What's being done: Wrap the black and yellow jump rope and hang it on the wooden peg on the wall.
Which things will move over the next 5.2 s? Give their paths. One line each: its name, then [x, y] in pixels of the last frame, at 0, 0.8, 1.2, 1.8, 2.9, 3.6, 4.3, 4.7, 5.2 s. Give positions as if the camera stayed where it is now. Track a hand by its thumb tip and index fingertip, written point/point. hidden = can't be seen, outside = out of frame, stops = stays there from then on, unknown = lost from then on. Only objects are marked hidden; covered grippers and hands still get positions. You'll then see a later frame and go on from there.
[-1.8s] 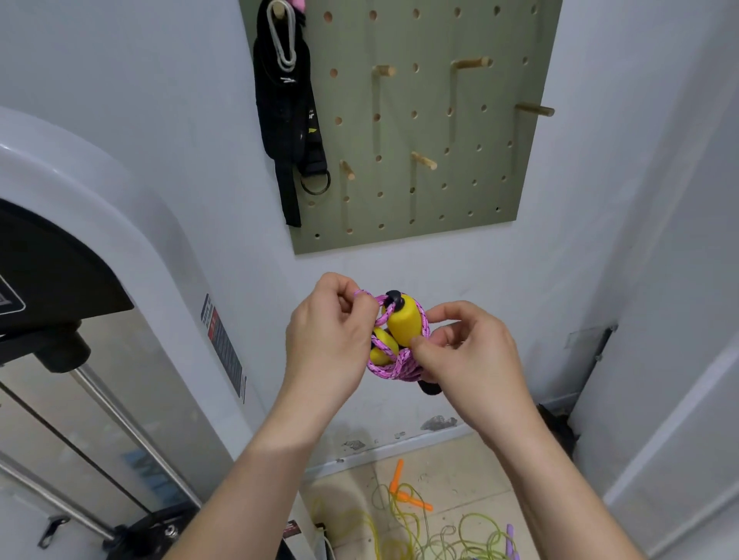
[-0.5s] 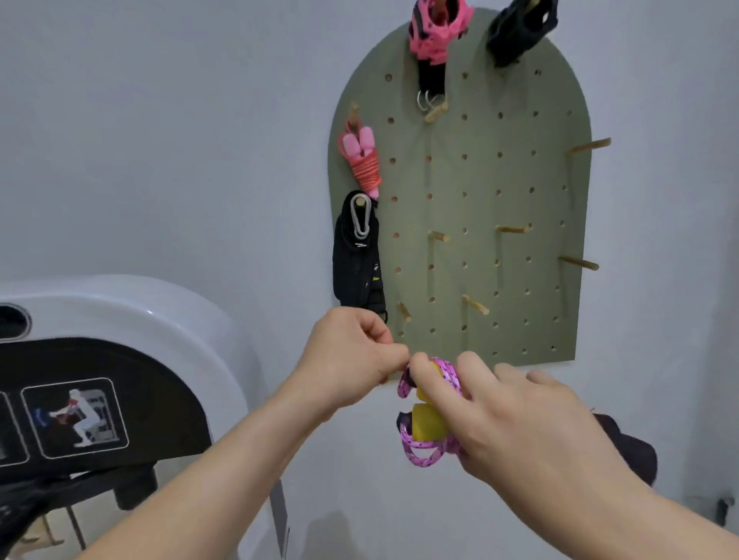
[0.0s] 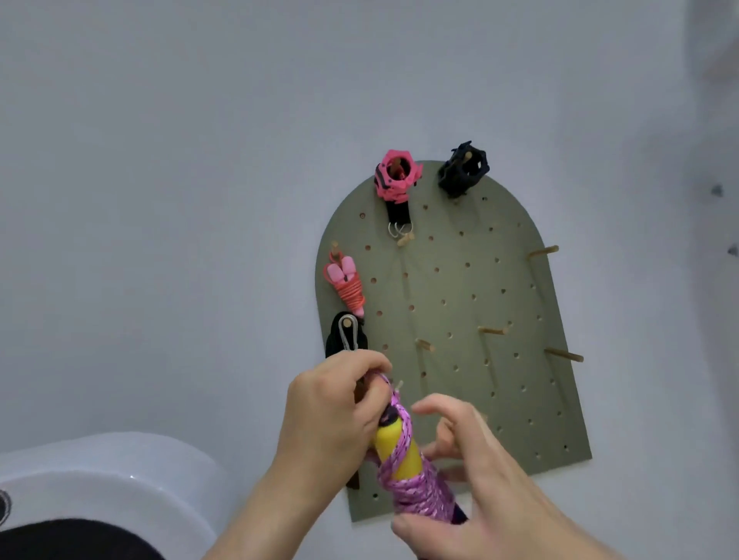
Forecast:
black and yellow jump rope with pink cord: [412, 468] [396, 416] [405, 508] [525, 537] [472, 455] [444, 439] [456, 439] [446, 429] [430, 419]
left hand: [376, 373]/[390, 370] [344, 414]/[328, 408] [345, 423]/[330, 419] [433, 446]/[415, 415] [464, 366]/[463, 369] [416, 350]/[425, 345] [429, 349]/[427, 345] [420, 340]/[423, 340] [415, 335]/[415, 337]
right hand: [396, 517]/[397, 406] [337, 445]/[344, 355] [322, 500]/[325, 429] [494, 492]/[456, 422] [465, 363]/[465, 374] [437, 357]/[434, 361] [434, 357]/[430, 362] [429, 350]/[425, 354] [436, 348]/[434, 346]

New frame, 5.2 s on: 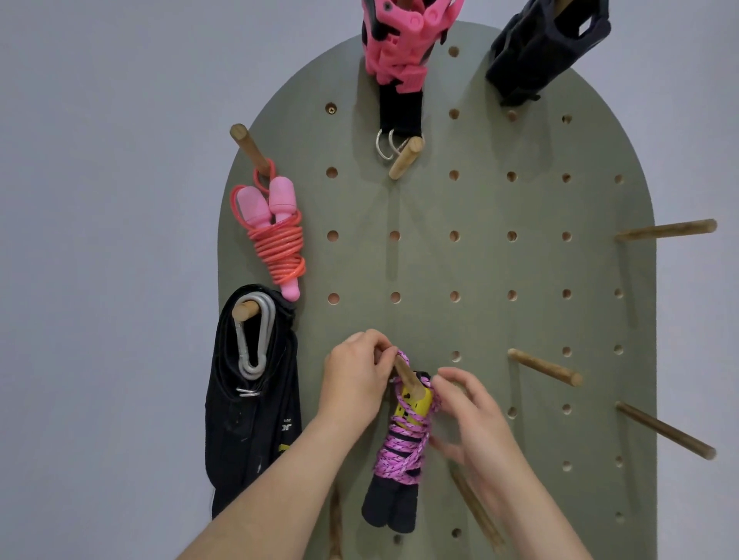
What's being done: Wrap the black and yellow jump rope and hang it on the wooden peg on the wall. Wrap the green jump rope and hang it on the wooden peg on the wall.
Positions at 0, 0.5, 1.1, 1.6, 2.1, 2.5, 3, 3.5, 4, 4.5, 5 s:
black and yellow jump rope with pink cord: [403, 450] [399, 452] [396, 454] [416, 452] [396, 470] stops
left hand: [394, 345]/[392, 350] [393, 398]/[403, 344] [401, 412]/[407, 352] [417, 417]/[411, 381] outside unknown
right hand: [427, 383]/[425, 375] [383, 440]/[403, 403] [394, 444]/[402, 418] [464, 501]/[449, 477] outside outside unknown

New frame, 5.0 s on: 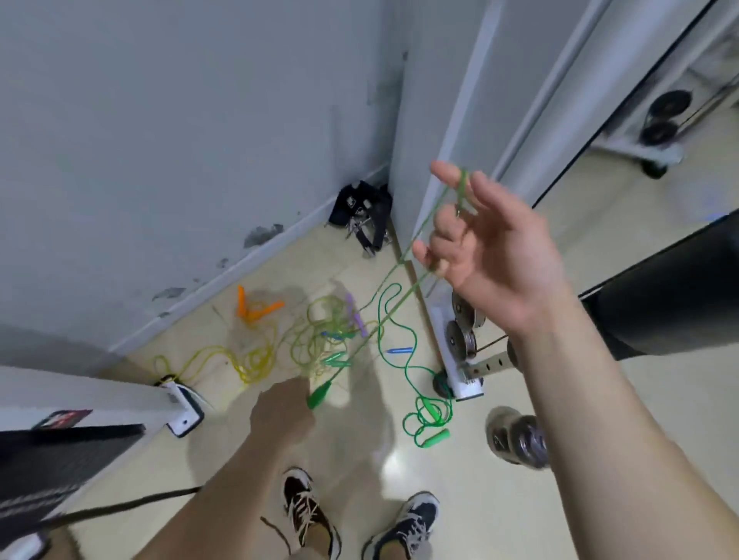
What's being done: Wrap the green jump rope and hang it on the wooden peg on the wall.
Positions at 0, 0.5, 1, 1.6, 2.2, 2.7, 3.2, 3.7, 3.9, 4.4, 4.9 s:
translucent green jump rope: [375, 323] [356, 260] [282, 209] [91, 24] [190, 271] [89, 277] outside [184, 553] outside outside outside
left hand: [298, 409]/[303, 401] [347, 286]/[308, 205] [104, 170]/[136, 183] unknown

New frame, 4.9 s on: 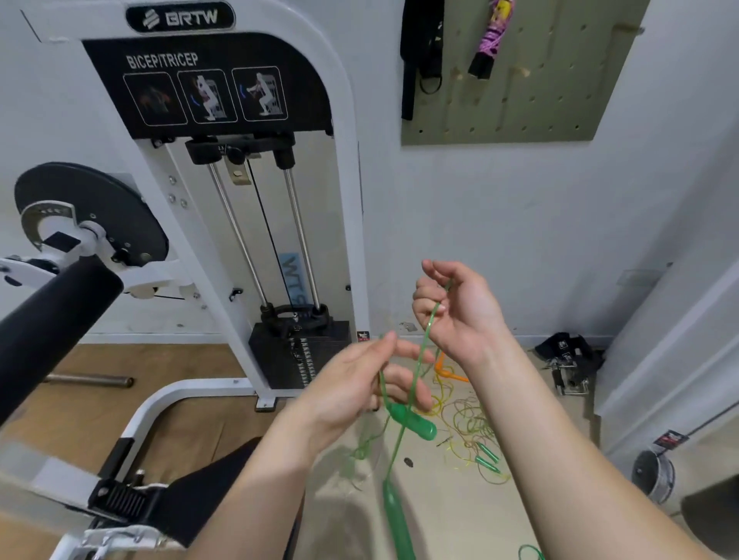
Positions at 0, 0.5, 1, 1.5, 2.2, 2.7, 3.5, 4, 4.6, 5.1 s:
translucent green jump rope: [404, 433] [443, 416] [484, 368] [438, 349] [453, 357] [455, 351] [473, 340] [472, 354] [462, 363] [494, 301]
left hand: [402, 336]/[429, 369] [422, 273]/[431, 290] [481, 382]/[482, 364] [419, 303]/[421, 307] [447, 332]/[450, 339] [444, 285]/[436, 319] [442, 336]/[452, 340] [453, 344]/[474, 328] [492, 347]/[459, 350] [464, 315]/[472, 325]
right hand: [425, 270]/[425, 269] [439, 352]/[414, 384] [481, 312]/[478, 339] [439, 349]/[426, 363] [430, 365]/[420, 344] [447, 352]/[432, 360] [448, 356]/[461, 357] [444, 363]/[461, 368] [451, 381]/[486, 383] [472, 310]/[488, 338]

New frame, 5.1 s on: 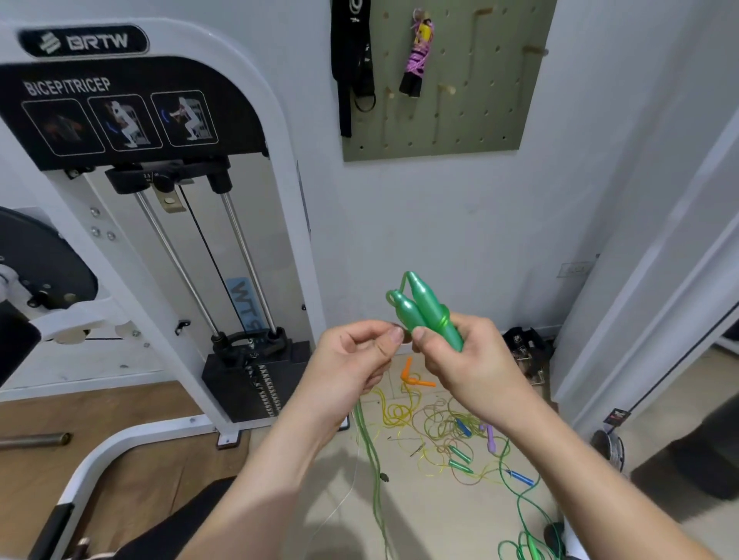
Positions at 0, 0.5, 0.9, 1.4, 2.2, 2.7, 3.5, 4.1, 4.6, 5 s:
translucent green jump rope: [430, 318] [407, 344] [413, 388] [409, 373] [435, 316] [403, 370] [416, 318] [414, 333] [413, 398] [399, 371]
left hand: [403, 335]/[411, 343] [390, 363]/[378, 374] [409, 394]/[424, 354] [416, 343]/[405, 351] [430, 359]/[418, 381] [411, 340]/[386, 344] [406, 324]/[425, 344] [425, 385]/[410, 394] [416, 353]/[412, 359] [417, 328]/[418, 328]
right hand: [408, 330]/[428, 355] [393, 363]/[424, 365] [407, 414]/[442, 401] [417, 308]/[433, 342] [475, 303]/[475, 334] [406, 307]/[433, 340] [433, 296]/[424, 316] [443, 285]/[449, 328] [408, 320]/[423, 362] [407, 293]/[427, 334]

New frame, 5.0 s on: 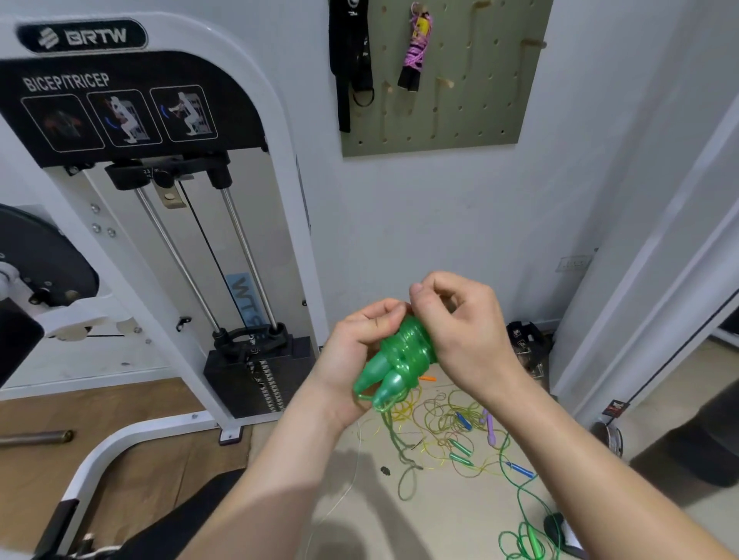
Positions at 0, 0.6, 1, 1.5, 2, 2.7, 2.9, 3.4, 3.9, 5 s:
translucent green jump rope: [401, 358] [409, 302] [404, 291] [417, 322] [426, 369] [437, 296] [446, 292] [424, 319] [437, 344] [448, 365]
left hand: [418, 316]/[419, 317] [408, 331]/[419, 329] [399, 297]/[407, 337] [425, 336]/[427, 377] [436, 370]/[442, 356] [426, 310]/[433, 341] [433, 312]/[446, 344] [430, 349]/[409, 364] [443, 366]/[421, 364] [453, 312]/[445, 319]
right hand: [408, 282]/[428, 322] [452, 293]/[445, 311] [452, 277]/[444, 299] [434, 300]/[458, 325] [431, 340]/[458, 350] [464, 279]/[472, 296] [485, 283]/[486, 303] [457, 276]/[467, 298] [431, 287]/[455, 298] [468, 339]/[451, 331]

